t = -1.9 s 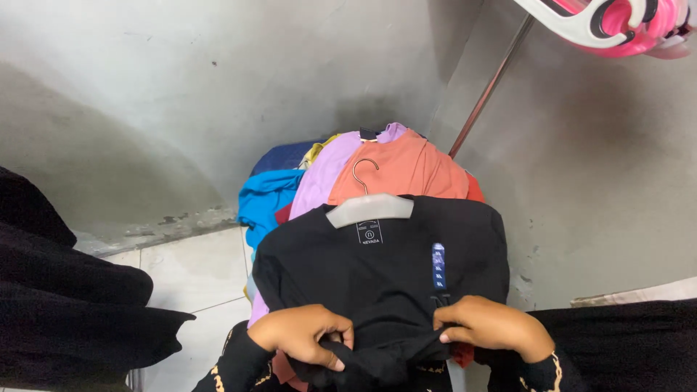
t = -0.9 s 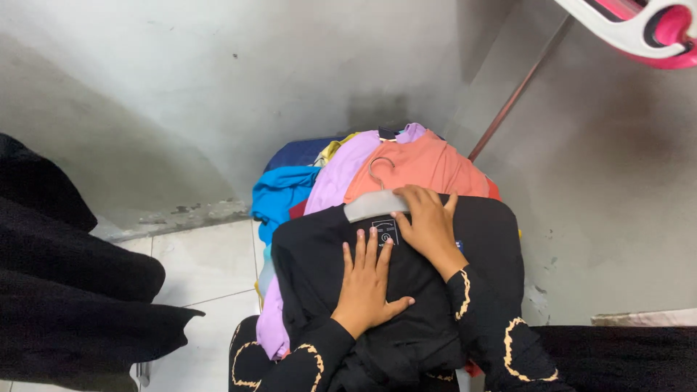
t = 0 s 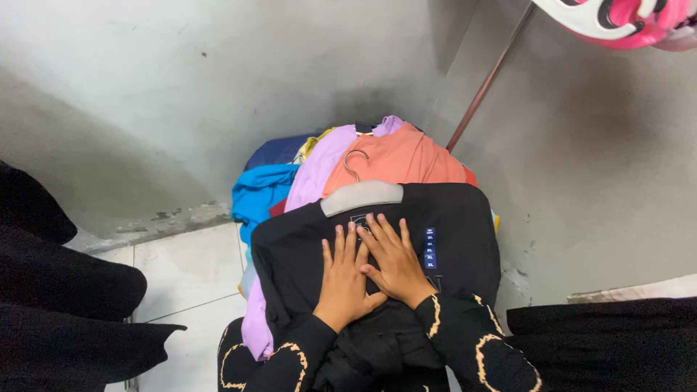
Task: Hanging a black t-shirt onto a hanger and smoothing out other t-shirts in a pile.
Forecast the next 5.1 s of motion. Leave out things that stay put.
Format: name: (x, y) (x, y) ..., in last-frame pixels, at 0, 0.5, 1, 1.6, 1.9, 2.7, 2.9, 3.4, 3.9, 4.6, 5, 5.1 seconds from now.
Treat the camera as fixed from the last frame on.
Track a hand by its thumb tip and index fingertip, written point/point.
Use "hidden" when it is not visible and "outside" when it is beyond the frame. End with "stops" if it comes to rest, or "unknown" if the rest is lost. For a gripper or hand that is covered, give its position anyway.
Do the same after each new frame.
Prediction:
left hand: (384, 291)/(365, 232) (386, 291)/(346, 234) (374, 284)/(333, 232) (334, 270)/(303, 228) (297, 220)/(280, 201) (306, 219)/(285, 208) (348, 249)/(323, 212) (356, 277)/(326, 221) (364, 278)/(329, 220) (408, 272)/(398, 213) (398, 269)/(397, 215) (397, 270)/(396, 215)
right hand: (358, 269)/(360, 228) (369, 263)/(400, 213) (374, 256)/(401, 212) (375, 254)/(399, 212) (342, 256)/(347, 217) (325, 251)/(326, 218) (328, 252)/(326, 220) (335, 260)/(331, 227) (357, 272)/(362, 234) (404, 213)/(415, 183) (393, 253)/(398, 223) (393, 253)/(398, 223)

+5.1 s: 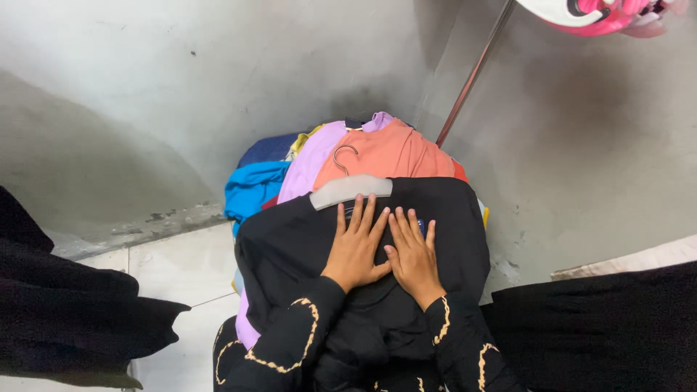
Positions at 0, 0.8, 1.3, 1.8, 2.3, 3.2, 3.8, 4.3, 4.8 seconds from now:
black t-shirt on a white hanger: (362, 277) (362, 277) (362, 277) (362, 277) (362, 277) (362, 277) (362, 277) (367, 272) (376, 258)
left hand: (390, 263)/(387, 209) (355, 259)/(348, 229) (362, 248)/(352, 233) (361, 286)/(324, 237) (364, 328)/(325, 254) (371, 306)/(335, 248) (353, 288)/(308, 243) (296, 223)/(284, 194) (310, 221)/(290, 205)
right hand: (385, 247)/(390, 216) (360, 300)/(371, 250) (364, 330)/(377, 266) (353, 287)/(368, 232) (350, 294)/(367, 239) (344, 294)/(359, 246) (375, 264)/(402, 220) (418, 201)/(407, 166) (416, 201)/(408, 170)

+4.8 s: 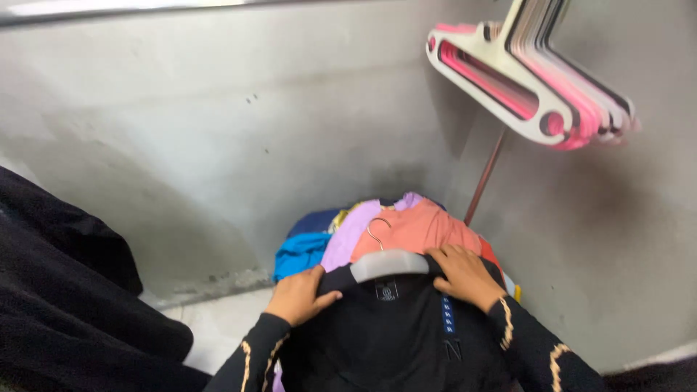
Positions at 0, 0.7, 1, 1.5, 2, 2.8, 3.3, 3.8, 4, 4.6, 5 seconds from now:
black t-shirt on a white hanger: (392, 338) (335, 219) (326, 205) (335, 216) (337, 233) (321, 243) (316, 238) (308, 237) (307, 236) (272, 253) (219, 266)
left hand: (334, 296)/(318, 279) (275, 145)/(235, 119) (278, 112)/(245, 79) (298, 142)/(274, 113) (318, 146)/(281, 141) (286, 158)/(252, 160) (275, 159)/(242, 163) (267, 159)/(230, 164) (260, 162)/(223, 167) (220, 180)/(179, 189) (163, 193)/(113, 207)
right hand: (438, 282)/(429, 251) (396, 118)/(405, 82) (386, 98)/(393, 65) (379, 112)/(384, 80) (365, 118)/(366, 82) (340, 117)/(336, 82) (328, 114)/(323, 79) (317, 113)/(312, 77) (311, 111)/(304, 74) (277, 118)/(266, 81) (236, 121)/(217, 84)

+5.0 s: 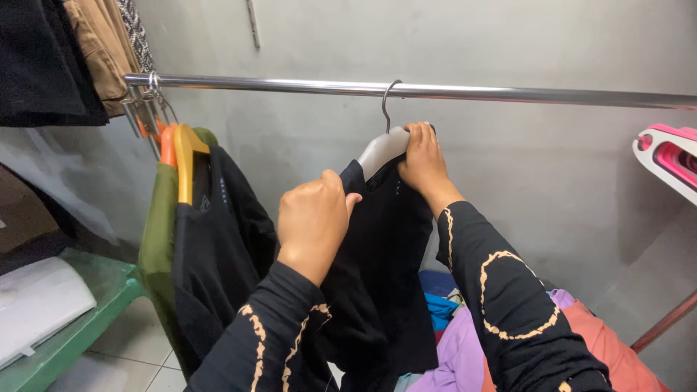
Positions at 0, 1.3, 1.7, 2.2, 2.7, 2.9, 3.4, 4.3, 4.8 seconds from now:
black t-shirt on a white hanger: (376, 272) (299, 250) (285, 247) (260, 249) (236, 255) (230, 257) (217, 258) (194, 241) (203, 255)
left hand: (354, 201)/(325, 200) (284, 191)/(253, 193) (261, 191)/(228, 193) (228, 193)/(194, 194) (197, 198)/(162, 198) (188, 199)/(151, 199) (164, 201)/(125, 204) (138, 169)/(133, 146) (180, 282)/(187, 236)
right hand: (408, 160)/(406, 129) (348, 153)/(343, 122) (328, 152)/(321, 121) (298, 150)/(286, 118) (273, 154)/(260, 124) (265, 153)/(252, 125) (250, 150)/(235, 123) (226, 151)/(227, 103) (211, 235)/(213, 196)

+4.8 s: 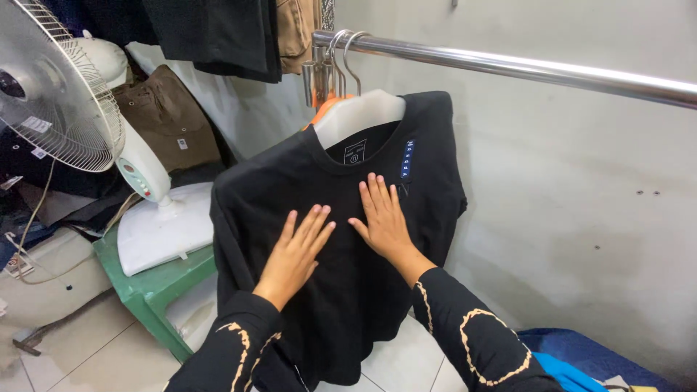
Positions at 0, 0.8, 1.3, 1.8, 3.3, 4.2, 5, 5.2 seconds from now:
black t-shirt on a white hanger: (340, 242) (345, 231) (346, 240) (347, 238) (355, 243) (414, 268) stops
left hand: (313, 262)/(331, 220) (301, 288)/(300, 258) (325, 223)/(347, 180) (327, 214)/(349, 176) (343, 206)/(352, 146) outside outside outside
right hand: (348, 220)/(361, 182) (426, 218)/(428, 185) (388, 175)/(387, 136) (408, 164)/(446, 117) (398, 153)/(409, 107) outside outside outside

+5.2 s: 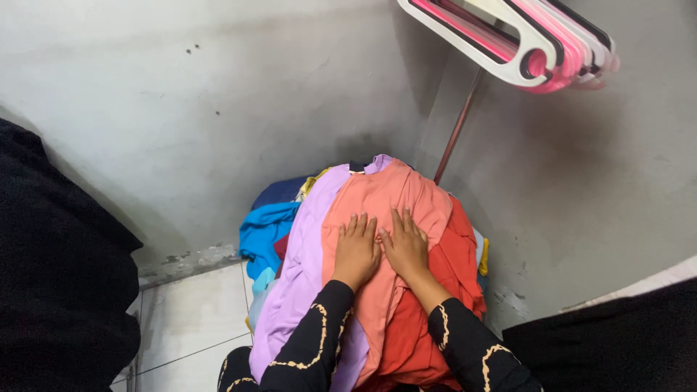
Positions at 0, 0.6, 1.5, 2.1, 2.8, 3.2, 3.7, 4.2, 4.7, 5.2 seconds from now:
salmon-pink t-shirt: (384, 250) (384, 253) (376, 274) (365, 239) (369, 246) (363, 258) (363, 262) (374, 268) (380, 298) (380, 301)
left hand: (376, 244)/(375, 221) (340, 278)/(349, 259) (309, 285)/(307, 266) (302, 198)/(288, 176) (358, 285)/(362, 281) (280, 243)/(286, 234) (308, 306)/(331, 280) (303, 290)/(312, 286) outside (344, 282)/(327, 250)
right hand: (381, 231)/(393, 209) (415, 272)/(412, 266) (425, 233)/(427, 211) (428, 190)/(428, 176) (441, 272)/(436, 252) (465, 233)/(459, 227) (424, 288)/(409, 267) (461, 277)/(449, 278) (494, 365)/(482, 373) (422, 248)/(428, 227)

